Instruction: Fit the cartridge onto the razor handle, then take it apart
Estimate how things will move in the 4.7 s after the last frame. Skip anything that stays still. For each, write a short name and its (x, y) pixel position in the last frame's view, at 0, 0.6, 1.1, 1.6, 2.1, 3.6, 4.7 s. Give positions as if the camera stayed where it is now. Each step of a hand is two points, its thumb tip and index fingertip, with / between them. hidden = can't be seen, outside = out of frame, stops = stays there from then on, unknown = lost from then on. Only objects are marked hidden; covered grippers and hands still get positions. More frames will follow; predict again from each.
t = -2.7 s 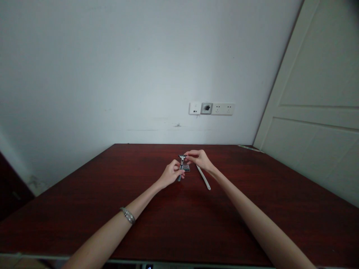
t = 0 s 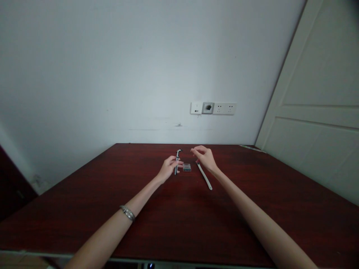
grey and black razor: (177, 161) (176, 157) (178, 167) (180, 170) (179, 169) (179, 172) (179, 172)
small razor cartridge: hidden hidden (171, 168) (172, 169) (170, 167) (183, 157) (189, 165)
left hand: (180, 161)/(180, 161) (177, 156)/(180, 156) (169, 160)/(169, 157) (171, 170)/(171, 162) (171, 171)/(172, 162) (180, 157)/(184, 159) (171, 157)/(172, 157)
right hand: (193, 149)/(191, 152) (174, 166)/(177, 172) (177, 174)/(180, 176) (178, 177)/(181, 175) (175, 176)/(180, 175) (186, 160)/(185, 158) (190, 167)/(190, 166)

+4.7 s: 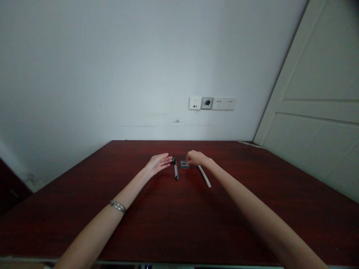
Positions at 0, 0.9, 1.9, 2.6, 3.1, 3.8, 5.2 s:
grey and black razor: (176, 169) (176, 169) (176, 168) (181, 162) (234, 158) (244, 165) (244, 167)
clear plastic cartridge case: (185, 165) (185, 165) (185, 165) (185, 165) (185, 165) (188, 163) (201, 161)
left hand: (167, 155)/(169, 155) (168, 156)/(169, 156) (159, 150)/(159, 150) (159, 150)/(159, 149) (180, 166)/(180, 156) (187, 167)/(189, 157) (201, 168)/(200, 156)
right hand: (188, 165)/(188, 164) (188, 165)/(187, 163) (172, 172)/(177, 166) (181, 164)/(183, 164) (235, 161)/(238, 164) (244, 168)/(248, 171) (203, 167)/(199, 158)

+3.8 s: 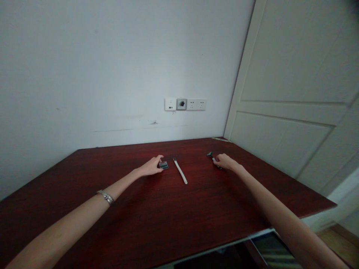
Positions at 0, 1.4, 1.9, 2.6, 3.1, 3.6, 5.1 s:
clear plastic cartridge case: (163, 165) (174, 162) (183, 160) (222, 160) stops
white toothbrush: (181, 171) (181, 171) (181, 171) (181, 171) (181, 171) (181, 171) (234, 161)
left hand: (163, 170)/(165, 159) (174, 169)/(174, 157) (180, 167)/(181, 153) (167, 160)/(168, 158) (164, 161)/(166, 159) (158, 160)/(160, 156) (158, 165)/(160, 161)
right hand: (214, 163)/(218, 165) (177, 168)/(173, 159) (185, 166)/(180, 158) (227, 165)/(220, 159) (224, 161)/(218, 153) (180, 169)/(185, 172) (233, 162)/(238, 166)

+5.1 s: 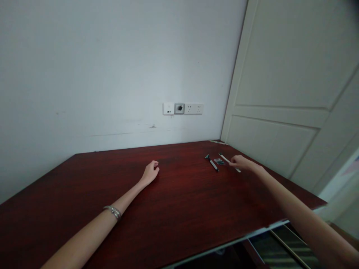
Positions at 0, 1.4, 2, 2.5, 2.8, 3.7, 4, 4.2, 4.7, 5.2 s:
left hand: (157, 168)/(159, 164) (150, 171)/(152, 172) (145, 176)/(146, 173) (145, 176)/(147, 173) (145, 176)/(147, 173) (147, 172)/(148, 170) (167, 163)/(167, 165) (190, 162)/(188, 165) (220, 163)/(214, 162) (222, 166)/(217, 162)
right hand: (229, 164)/(234, 168) (168, 159)/(174, 165) (159, 178)/(158, 173) (160, 177)/(159, 173) (161, 177)/(158, 173) (190, 150)/(188, 148) (220, 151)/(219, 151) (224, 160)/(220, 157) (229, 165)/(218, 156) (228, 165)/(218, 157)

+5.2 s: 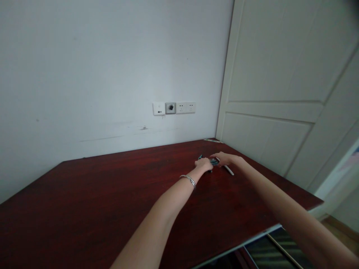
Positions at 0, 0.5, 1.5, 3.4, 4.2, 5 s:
grey and black razor: (204, 162) (184, 165) (135, 172) (129, 180) stops
clear plastic cartridge case: (214, 161) (213, 161) (160, 166) (141, 176) stops
white toothbrush: (227, 168) (227, 168) (227, 168) (223, 166) (183, 166) (152, 179)
right hand: (220, 166)/(210, 158) (219, 165)/(209, 161) (161, 171)/(158, 166) (221, 166)/(225, 167) (182, 167)/(184, 168) (156, 177)/(158, 176)

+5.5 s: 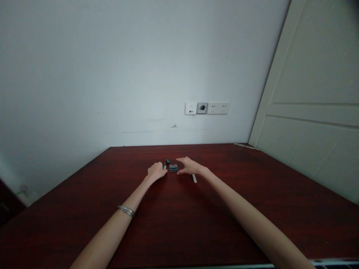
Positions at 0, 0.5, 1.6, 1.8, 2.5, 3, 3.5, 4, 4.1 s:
grey and black razor: (165, 167) (165, 167) (167, 170) (167, 170) (167, 170) (167, 169) (166, 163) (180, 158) (181, 159)
left hand: (166, 171)/(163, 171) (167, 170)/(163, 171) (158, 162)/(157, 163) (157, 166)/(155, 163) (161, 164)/(158, 167) (171, 173)/(165, 173) (167, 167)/(164, 171) (180, 164)/(177, 168) (182, 165)/(178, 169)
right hand: (178, 174)/(175, 160) (177, 173)/(172, 163) (200, 166)/(198, 163) (201, 166)/(199, 163) (202, 166)/(199, 164) (201, 166)/(199, 164) (201, 164)/(199, 158) (185, 157)/(181, 155) (185, 157)/(180, 156)

